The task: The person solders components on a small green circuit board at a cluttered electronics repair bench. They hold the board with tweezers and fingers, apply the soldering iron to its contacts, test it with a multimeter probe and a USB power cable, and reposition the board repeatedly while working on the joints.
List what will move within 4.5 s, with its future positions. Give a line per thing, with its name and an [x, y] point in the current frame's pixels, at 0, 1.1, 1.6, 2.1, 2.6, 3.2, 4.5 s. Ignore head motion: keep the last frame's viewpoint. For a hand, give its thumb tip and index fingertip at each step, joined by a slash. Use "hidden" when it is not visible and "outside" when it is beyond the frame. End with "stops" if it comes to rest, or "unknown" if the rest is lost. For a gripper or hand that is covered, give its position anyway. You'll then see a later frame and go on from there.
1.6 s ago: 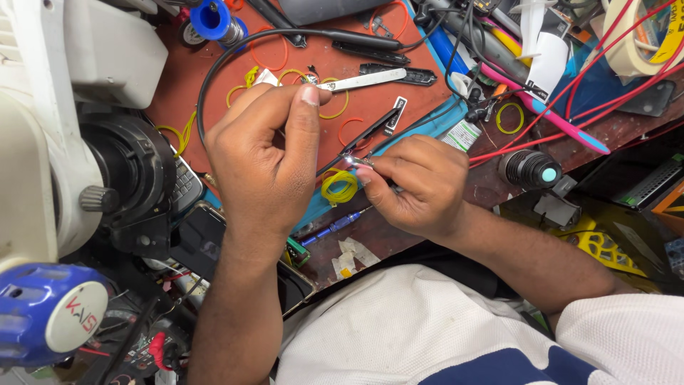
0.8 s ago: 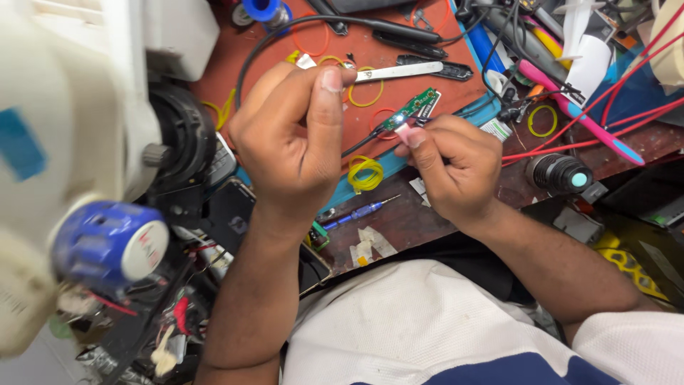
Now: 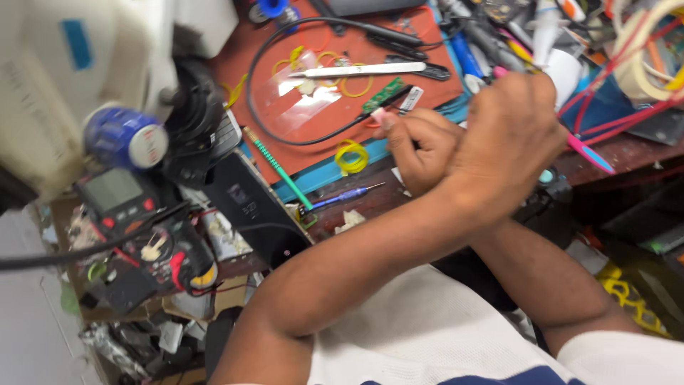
red USB cable with pink plug: [382, 117] [381, 118] [383, 118] [386, 117] [385, 118] [383, 119] [385, 132]
thin black earphone wire: hidden [479, 24] [488, 58] [497, 93] [500, 94] [499, 100] [501, 117]
left hand: [521, 130]/[519, 131] [514, 115]/[511, 92] [468, 97]/[512, 40] [555, 144]/[553, 119] [556, 140]/[555, 122] [548, 134]/[557, 89] [386, 107]/[392, 104]
right hand: [383, 116]/[378, 132] [389, 131]/[402, 124] [384, 130]/[407, 101] [390, 117]/[388, 133] [388, 117]/[388, 135] [386, 122]/[386, 137] [419, 109]/[421, 104]

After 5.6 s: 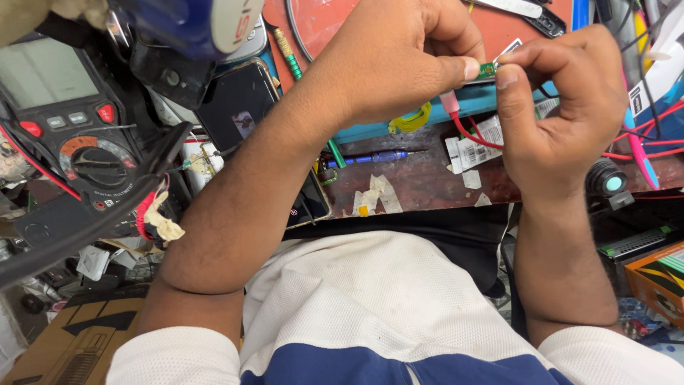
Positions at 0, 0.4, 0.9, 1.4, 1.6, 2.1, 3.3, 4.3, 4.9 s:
green circuit board with USB port: [481, 73] [483, 77] [496, 77] [504, 74] [525, 67] [548, 149] [530, 86] [539, 107] [518, 141]
red USB cable with pink plug: [450, 103] [452, 104] [470, 91] [467, 94] [496, 78] [564, 76] [497, 102] [537, 107] [532, 116]
thin black earphone wire: [648, 91] [654, 96] [661, 102] [538, 64] [560, 63] [649, 59] [562, 94] [552, 120] [516, 140]
left hand: [471, 68]/[471, 69] [473, 73]/[478, 72] [487, 76]/[484, 70] [496, 72]/[491, 70] [496, 76]/[503, 57] [496, 130]/[533, 107] [509, 83]/[510, 82] [477, 101]/[508, 91] [475, 119]/[515, 123]
right hand: [508, 71]/[513, 71] [507, 73]/[514, 73] [529, 76]/[542, 78] [536, 73]/[548, 75] [558, 81]/[573, 79] [528, 166]/[554, 170] [550, 101]/[570, 90] [549, 118]/[581, 108] [516, 121]/[548, 112]

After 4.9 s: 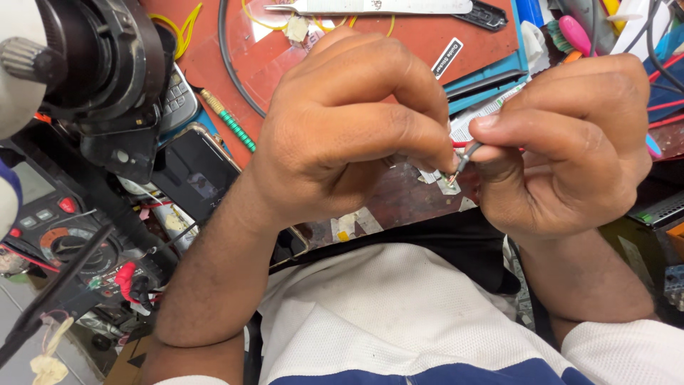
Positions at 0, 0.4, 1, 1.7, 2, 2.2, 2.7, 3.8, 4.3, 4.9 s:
green circuit board with USB port: [448, 174] [443, 184] [441, 123] [481, 87] [476, 76] [474, 79] [462, 154] [446, 179] [449, 180] [449, 172]
red USB cable with pink plug: [457, 144] [452, 141] [453, 110] [450, 88] [447, 89] [444, 90] [448, 108] [461, 126] [470, 134] [468, 133]
thin black earphone wire: [466, 157] [574, 94] [556, 94] [542, 91] [572, 63] [572, 62] [509, 134] [564, 110] [579, 46] [570, 52]
left hand: [403, 154]/[436, 159] [424, 161]/[440, 159] [423, 170]/[449, 137] [416, 129]/[458, 57] [433, 104]/[437, 47] [433, 106]/[438, 52] [423, 140]/[425, 126] [427, 147]/[424, 163] [420, 154]/[417, 171] [412, 157]/[419, 170]
right hand: [463, 136]/[494, 122] [444, 232]/[463, 237] [427, 211]/[425, 209] [582, 100]/[554, 103] [610, 62]/[571, 81] [611, 63]/[573, 80] [536, 130]/[524, 117] [469, 245]/[483, 240] [438, 239]/[486, 186] [458, 209]/[488, 166]

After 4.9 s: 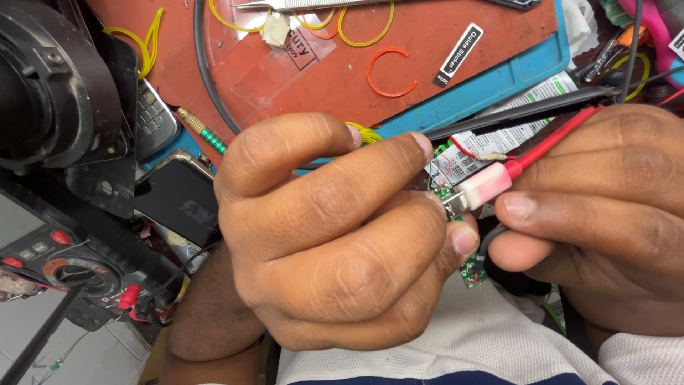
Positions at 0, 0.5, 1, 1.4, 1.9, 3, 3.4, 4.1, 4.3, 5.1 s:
green circuit board with USB port: [462, 235] [457, 220] [461, 218] [462, 218] [463, 217] [464, 213] [464, 213] [466, 214] [466, 213] [456, 142]
red USB cable with pink plug: [486, 185] [485, 179] [489, 173] [491, 172] [490, 171] [490, 167] [490, 167] [491, 168] [491, 167] [443, 86]
thin black earphone wire: [633, 59] [632, 56] [635, 56] [634, 56] [634, 58] [629, 74] [631, 74] [622, 104] [620, 104] [515, 166]
left hand: [414, 214]/[424, 231] [415, 209]/[408, 235] [404, 213]/[412, 231] [405, 207]/[408, 233] [405, 213]/[407, 228] [403, 208]/[421, 223] [398, 212]/[428, 217] [396, 218]/[437, 211] [397, 217]/[430, 215] [407, 138]/[420, 117]
right hand: [476, 252]/[513, 206] [477, 260]/[526, 223] [512, 274]/[547, 260] [521, 268]/[547, 265] [523, 260]/[554, 255] [546, 293]/[544, 251] [548, 304]/[535, 232] [473, 245]/[492, 270] [472, 244]/[481, 271] [468, 144]/[500, 120]

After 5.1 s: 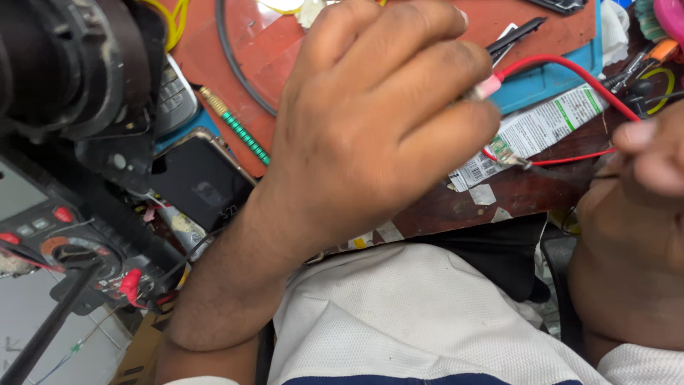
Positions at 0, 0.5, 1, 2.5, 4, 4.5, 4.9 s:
green circuit board with USB port: [494, 144] [451, 23] [456, 49] [440, 79] outside outside [319, 11]
red USB cable with pink plug: [486, 87] [442, 79] [468, 88] [465, 55] [475, 20] [444, 37] [431, 48]
thin black earphone wire: [556, 173] [581, 30] [498, 101] [459, 151] hidden [446, 128] [404, 140]
left hand: [440, 138]/[459, 117] [424, 30]/[441, 12] [430, 63]/[441, 49] [425, 101]/[453, 72] [437, 71]/[462, 17] [399, 57]/[432, 9] [327, 80]/[329, 15]
right hand: [503, 148]/[548, 124] [546, 102]/[568, 73] [541, 102]/[563, 83] [441, 134]/[484, 96] [451, 149]/[478, 115] outside [405, 294]/[407, 282]

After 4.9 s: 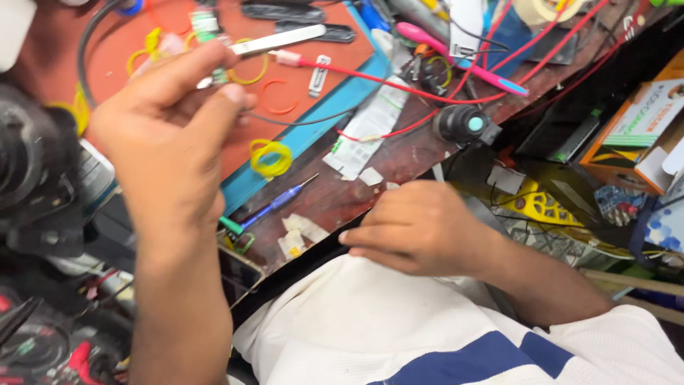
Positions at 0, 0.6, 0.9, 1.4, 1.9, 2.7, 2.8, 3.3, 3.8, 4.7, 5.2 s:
green circuit board with USB port: [210, 45] [154, 21] [150, 19] [151, 15] [211, 26] [264, 67] [252, 57] [276, 37] [262, 28] [279, 39] [269, 41]
narrow green circuit board: hidden hidden [379, 52] [383, 33] [386, 45] [381, 45] [380, 45] [375, 44] [327, 37] [328, 45] [300, 46]
thin black earphone wire: [305, 121] [286, 98] [293, 105] [297, 106] [328, 125] [348, 121] [344, 126] [326, 151] [329, 146] [331, 130] [366, 70]
black earphone neckband: [88, 32] [88, 32] outside outside [90, 28] [105, 42] stops
left hand: [231, 90]/[218, 48] [201, 71]/[172, 31] [201, 59]/[170, 21] [197, 64]/[174, 25] [242, 78]/[213, 17] [272, 85]/[266, 41] [259, 75]/[257, 38] [265, 71]/[275, 44] [279, 72]/[279, 39] [297, 81]/[288, 78] [288, 79]/[286, 72]
right hand: [360, 253]/[356, 239] [557, 25]/[565, 22] [609, 27]/[603, 24] [563, 26]/[556, 29] [422, 31]/[397, 17] [440, 5]/outside outside [375, 56]/[370, 55] [331, 51]/[317, 20] [349, 51]/[350, 36] [356, 59]/outside

